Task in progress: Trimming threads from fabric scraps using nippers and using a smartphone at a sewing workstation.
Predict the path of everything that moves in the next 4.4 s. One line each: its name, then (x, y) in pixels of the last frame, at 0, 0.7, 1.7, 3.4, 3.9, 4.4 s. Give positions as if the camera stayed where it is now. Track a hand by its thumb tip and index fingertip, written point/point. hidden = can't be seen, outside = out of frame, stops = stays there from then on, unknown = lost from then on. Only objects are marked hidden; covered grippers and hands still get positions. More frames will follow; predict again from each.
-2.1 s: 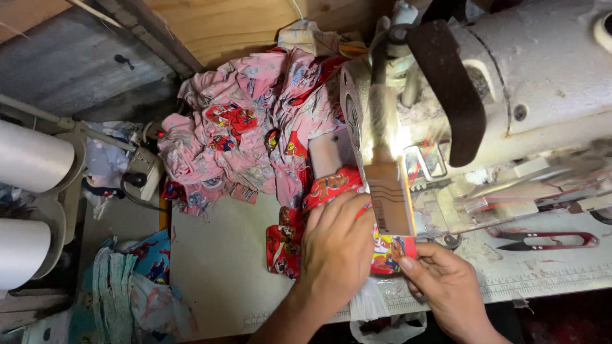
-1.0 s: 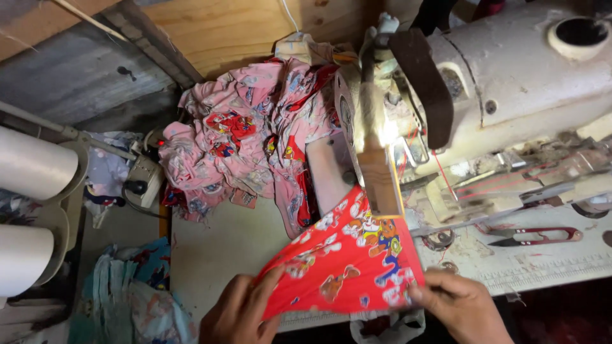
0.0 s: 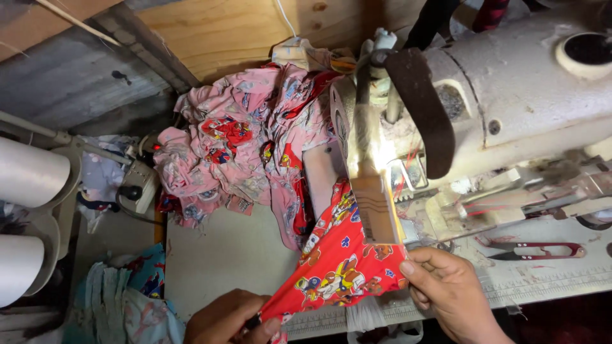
red cartoon-print fabric piece: (337, 263) (348, 293) (307, 268) (337, 203) (311, 234) (295, 234)
left hand: (272, 323)/(277, 301) (247, 307)/(251, 314) (235, 323)/(218, 291) (340, 166)/(339, 163) (298, 225)/(300, 218) (282, 243)/(281, 237)
right hand: (404, 268)/(398, 266) (406, 274)/(404, 281) (394, 262)/(392, 265) unknown

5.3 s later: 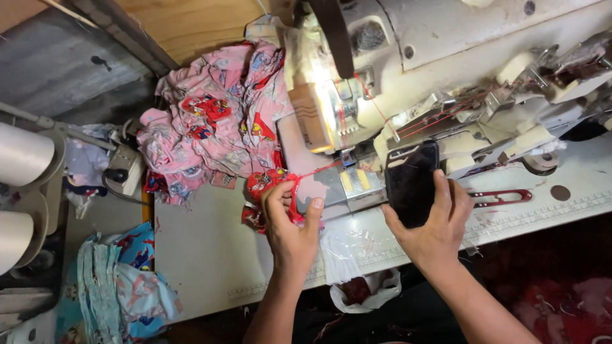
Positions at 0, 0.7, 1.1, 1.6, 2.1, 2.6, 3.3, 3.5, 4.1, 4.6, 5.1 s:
red cartoon-print fabric piece: (269, 193) (281, 198) (280, 200) (278, 195) (281, 193) (281, 195) (282, 194) (278, 197) (276, 206) (268, 227) (280, 228)
red-handled thread nippers: (497, 198) (481, 202) (447, 259) (439, 241) (429, 257) (426, 250) (437, 251) (401, 231) (341, 203) (347, 257) (349, 247)
left hand: (316, 200)/(289, 183) (299, 212)/(296, 218) (303, 213)/(300, 219) (302, 205)/(298, 211) (302, 205)/(297, 211) (302, 206)/(298, 211) (300, 208)/(296, 211) (291, 210)/(289, 214) (304, 218)/(303, 219) (315, 253)/(317, 231) (328, 255)/(320, 255)
right hand: (388, 205)/(440, 173) (489, 211)/(485, 192) (423, 253)/(423, 218) (427, 211)/(423, 201) (422, 229)/(415, 216) (420, 220)/(415, 208) (431, 229)/(431, 209) (393, 241)/(404, 202) (336, 218)/(345, 201) (325, 254)/(324, 250) (350, 255)/(357, 233)

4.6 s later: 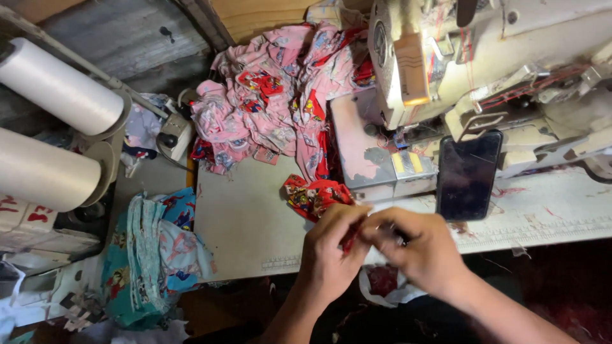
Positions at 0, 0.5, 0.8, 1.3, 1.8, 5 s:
red cartoon-print fabric piece: (318, 198) (327, 202) (328, 202) (324, 203) (339, 212) hidden
red-handled thread nippers: (397, 234) (396, 228) (387, 227) (415, 237) (418, 238) hidden
pink printed fabric piece: (260, 81) (260, 81) (260, 81) (260, 81) (260, 81) (209, 22)
left hand: (361, 229)/(366, 207) (373, 233)/(363, 233) (376, 239)/(363, 241) (352, 219)/(356, 219) (368, 245)/(370, 247) (130, 8)/(135, 9)
right hand: (370, 232)/(368, 228) (393, 238)/(403, 217) (391, 238)/(394, 219) (395, 245)/(406, 210) (424, 246)/(430, 229) unknown

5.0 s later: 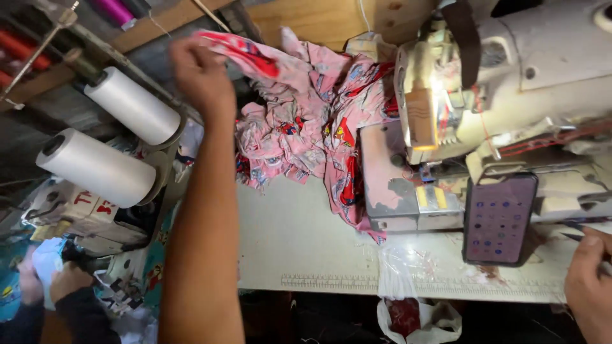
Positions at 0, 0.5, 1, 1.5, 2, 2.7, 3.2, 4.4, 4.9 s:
pink printed fabric piece: (258, 62) (313, 289) (344, 330) (345, 331) outside outside (341, 333) (341, 260) (336, 249)
left hand: (198, 50)/(202, 51) (331, 280)/(339, 282) (373, 297)/(374, 289) (350, 296)/(353, 289) outside outside (294, 297)/(300, 283) (343, 238)/(326, 211) (411, 308)/(413, 288)

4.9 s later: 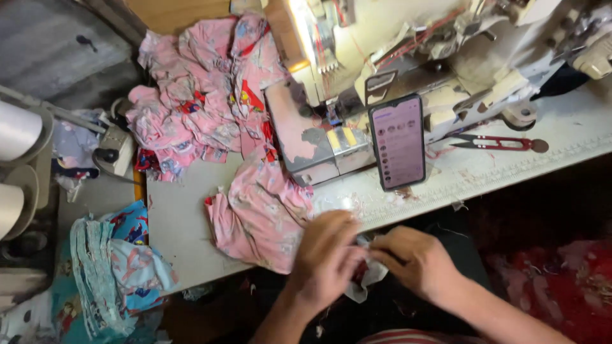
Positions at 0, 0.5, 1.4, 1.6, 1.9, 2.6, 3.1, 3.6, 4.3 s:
left hand: (344, 248)/(343, 230) (357, 224)/(349, 224) (359, 221)/(354, 221) stops
right hand: (371, 259)/(372, 253) (477, 159)/(479, 150) (419, 172)/(432, 144) (438, 159)/(449, 142) (461, 148)/(464, 140) (456, 148)/(456, 142) stops

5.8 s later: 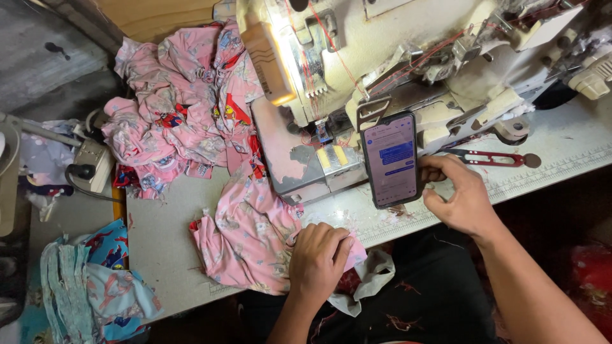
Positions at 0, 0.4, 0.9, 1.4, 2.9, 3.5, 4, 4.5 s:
red-handled thread nippers: (486, 158) (486, 158) (486, 158) (486, 158) (403, 259) (384, 262) (529, 158) (529, 158)
pink printed fabric piece: (256, 236) (256, 236) (256, 236) (256, 236) (256, 236) (256, 236) (251, 242) (289, 259)
left hand: (352, 238)/(346, 237) (352, 238)/(346, 237) (351, 238)/(345, 237) (350, 232)/(344, 232) (356, 262)/(367, 250) (353, 274)/(367, 238) (346, 294)/(368, 277) (284, 270)/(274, 256)
right hand: (429, 192)/(419, 162) (418, 196)/(420, 160) (420, 192)/(419, 158) (511, 301)/(506, 283) (407, 261)/(393, 246) (392, 251)/(390, 252) (451, 223)/(446, 203) (410, 293)/(402, 285)

